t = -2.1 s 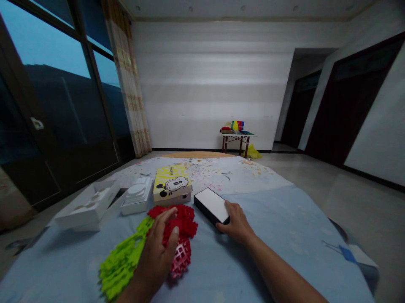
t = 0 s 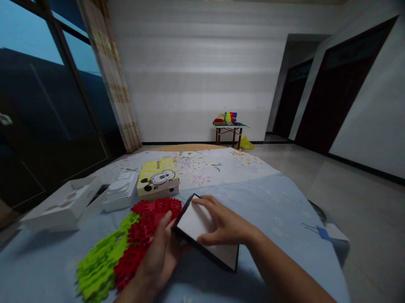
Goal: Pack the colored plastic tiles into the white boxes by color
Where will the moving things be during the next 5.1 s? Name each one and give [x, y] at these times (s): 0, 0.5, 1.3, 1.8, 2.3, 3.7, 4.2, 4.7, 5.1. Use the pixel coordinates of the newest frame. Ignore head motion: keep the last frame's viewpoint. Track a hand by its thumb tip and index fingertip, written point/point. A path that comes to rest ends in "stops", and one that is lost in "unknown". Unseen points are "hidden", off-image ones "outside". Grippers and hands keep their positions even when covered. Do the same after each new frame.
black box: [206, 237] [205, 249] [188, 232] [188, 226] [187, 225] [183, 224] [181, 223] [183, 226] [195, 227]
flat white cardboard insert: [202, 229] [213, 239] [195, 223] [196, 223] [196, 223] [188, 200] [210, 187] [186, 242] [186, 242]
bunch of white lattice tiles: hidden hidden hidden hidden hidden [187, 224] [184, 217] [183, 222] [193, 226]
left hand: [175, 212]/[191, 210] [189, 223]/[205, 228] [178, 222]/[188, 220] [182, 227]/[188, 224] [183, 227]/[188, 224] [176, 221]/[182, 216] [170, 220]/[180, 212] [166, 218]/[190, 211] [170, 214]/[191, 216]
right hand: [202, 246]/[193, 201] [196, 258]/[176, 228] [201, 251]/[185, 214] [200, 262]/[186, 214] [205, 264]/[189, 209] [205, 225]/[191, 207] [238, 187]/[227, 179] [223, 191]/[222, 180] [211, 200]/[208, 204]

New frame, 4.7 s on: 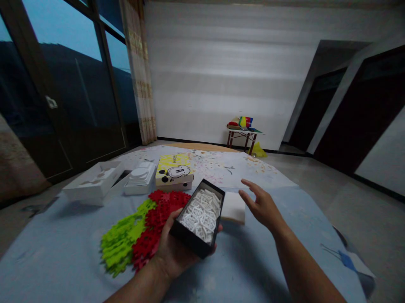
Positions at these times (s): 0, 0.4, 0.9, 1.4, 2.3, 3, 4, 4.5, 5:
black box: [199, 219] [210, 222] [220, 195] [194, 191] [170, 189] [210, 179] [204, 211] [209, 209] [216, 210]
flat white cardboard insert: [233, 208] [233, 208] [233, 208] [233, 208] [233, 208] [233, 208] [230, 220] [241, 197] [235, 214]
bunch of white lattice tiles: [201, 215] [211, 220] [219, 196] [194, 194] [140, 224] [167, 219] [149, 226] stops
pile of red tiles: [157, 221] [157, 221] [178, 226] [169, 235] [152, 245] stops
pile of lime green tiles: [124, 237] [124, 237] [123, 234] [105, 243] [105, 260] [92, 250] stops
left hand: [185, 208]/[206, 206] [190, 205]/[208, 211] [186, 215]/[179, 202] [155, 215]/[150, 200] [123, 206]/[125, 200] [153, 231]/[164, 222] [196, 240]/[180, 197] [205, 231]/[192, 194] [218, 232]/[201, 197]
right hand: [240, 193]/[239, 182] [228, 200]/[223, 203] [239, 189]/[236, 190] [216, 188]/[213, 188] [177, 208]/[181, 184] [222, 191]/[229, 179] [231, 208]/[231, 200] [244, 207]/[241, 199] [243, 233]/[236, 222]

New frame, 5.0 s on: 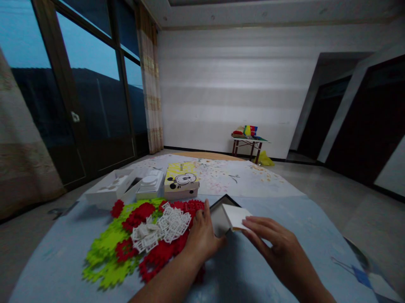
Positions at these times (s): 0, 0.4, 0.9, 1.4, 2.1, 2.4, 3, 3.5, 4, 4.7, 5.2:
black box: [221, 215] [227, 215] [229, 216] [218, 207] [125, 177] [122, 175] [119, 176] [108, 177] [105, 178] [123, 178] [152, 179]
flat white cardboard insert: [238, 217] [227, 217] [226, 216] [215, 206] [120, 177] [115, 174] [111, 174] [96, 176] [88, 177] [113, 175] [149, 177]
white molded plastic tray: [150, 180] [150, 180] [150, 180] [150, 180] [150, 180] [150, 180] [150, 180] [151, 179] [151, 178] [167, 171] [198, 191]
small white box: [149, 193] [149, 193] [149, 193] [149, 193] [149, 193] [149, 193] [149, 193] [148, 190] [147, 188] [161, 182] [196, 208]
yellow cartoon box lid: [182, 177] [182, 177] [182, 177] [182, 177] [182, 177] [181, 174] [195, 172] [199, 173] stops
white cardboard box of gray tiles: [182, 191] [182, 191] [182, 191] [182, 191] [182, 191] [180, 188] [191, 185] stops
left hand: [223, 238]/[206, 203] [225, 241]/[208, 205] [228, 247]/[213, 208] [221, 234]/[204, 201] [134, 190]/[103, 181] [131, 188]/[100, 178] [129, 188]/[97, 179] [120, 187]/[82, 181] [116, 188]/[78, 183] [130, 190]/[100, 179] [153, 188]/[139, 176]
right hand: [246, 235]/[239, 225] [229, 231]/[225, 224] [227, 238]/[220, 225] [247, 219]/[245, 208] [188, 202]/[193, 185] [164, 196]/[172, 176] [208, 186]/[198, 178] unknown

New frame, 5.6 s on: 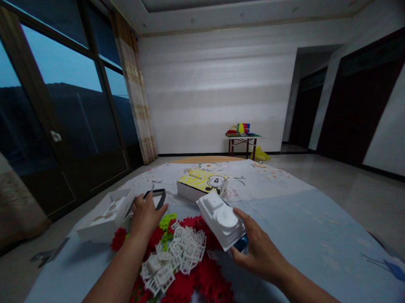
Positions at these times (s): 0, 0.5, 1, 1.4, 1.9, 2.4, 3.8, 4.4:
black box: [152, 200] [150, 212] stops
white molded plastic tray: [221, 216] [229, 239] [171, 175] [148, 195] [143, 196] [153, 200] [147, 203] [147, 203]
small white box: [227, 238] [240, 264] [237, 235] [241, 230] [239, 228] [251, 229] [248, 235] [224, 231]
bunch of blue tiles: [240, 244] [248, 264] [237, 229] [241, 226] [240, 225] [250, 225] [245, 228] [223, 227]
pile of lime green tiles: [158, 236] [158, 236] [158, 236] [158, 236] [158, 236] [158, 236] [113, 287] outside
left hand: [166, 203]/[151, 194] [225, 264]/[234, 224] [181, 184]/[164, 172] [162, 190]/[143, 189] [163, 193]/[149, 192] [159, 202]/[153, 195] [177, 239]/[172, 229] [143, 241]/[140, 237]
right hand: [235, 247]/[233, 211] [247, 270]/[238, 226] [253, 256]/[252, 213] [256, 250]/[253, 209] [255, 252]/[252, 211] [267, 249]/[256, 209] [263, 227]/[259, 235] [234, 220]/[229, 210]

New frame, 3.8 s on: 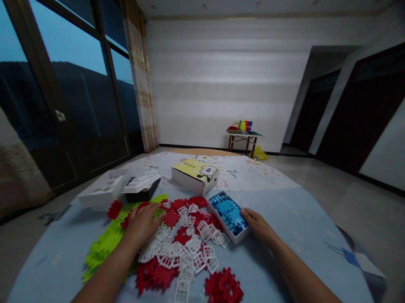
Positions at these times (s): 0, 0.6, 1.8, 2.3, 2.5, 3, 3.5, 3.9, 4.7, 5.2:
small white box: [228, 217] [207, 210] [180, 171] [171, 187] [171, 195] [193, 174] [171, 186] [166, 183] [160, 184] [162, 184]
bunch of blue tiles: [228, 213] [209, 208] [171, 222] [174, 231] stops
pile of lime green tiles: [108, 247] [124, 264] stops
left hand: [165, 213]/[162, 206] [135, 212]/[133, 209] [135, 212]/[135, 213] [136, 211]/[136, 213] [136, 211]/[135, 213] [136, 213]/[135, 213] [139, 214]/[138, 213] stops
right hand: [241, 210]/[237, 218] [215, 201]/[213, 194] [187, 187]/[186, 174] [182, 200]/[177, 188] [185, 207]/[174, 197] [200, 185]/[202, 170] [175, 178]/[176, 178] [170, 177]/[173, 178] [154, 177]/[157, 172] [137, 191]/[136, 179]

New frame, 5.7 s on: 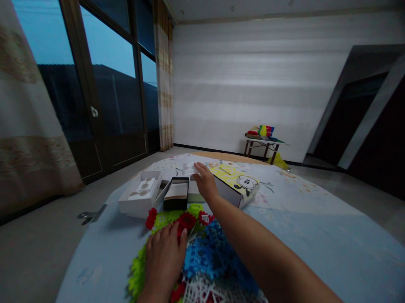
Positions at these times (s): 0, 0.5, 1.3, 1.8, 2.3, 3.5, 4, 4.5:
white molded plastic tray: [197, 168] [198, 182] stops
yellow cartoon box lid: [235, 178] [235, 178] [237, 175] [259, 169] [317, 196] [334, 214] stops
white cardboard box of gray tiles: [232, 193] [232, 193] [232, 193] [232, 193] [232, 193] [264, 206] [264, 210] hidden
pile of red tiles: [187, 224] [187, 224] [187, 224] [187, 224] [187, 224] [205, 238] [200, 239] [200, 239]
pile of lime green tiles: [142, 259] [142, 259] [142, 259] [142, 259] [142, 259] [159, 251] [160, 260] [160, 260]
large white box with cutout insert: [141, 194] [141, 194] [141, 194] [141, 194] [141, 194] [141, 194] [144, 187] [152, 183]
left hand: [183, 231]/[178, 223] [184, 231]/[178, 223] [183, 230]/[176, 222] [184, 230]/[176, 222] [185, 229]/[176, 222] [196, 238]/[188, 224] [158, 205]/[149, 208] [172, 206]/[170, 207]
right hand: [196, 175]/[193, 164] [204, 183]/[206, 174] [244, 190]/[244, 184] [275, 180]/[274, 178] [319, 187]/[320, 183] [305, 208]/[300, 207] [310, 213]/[302, 211] unknown

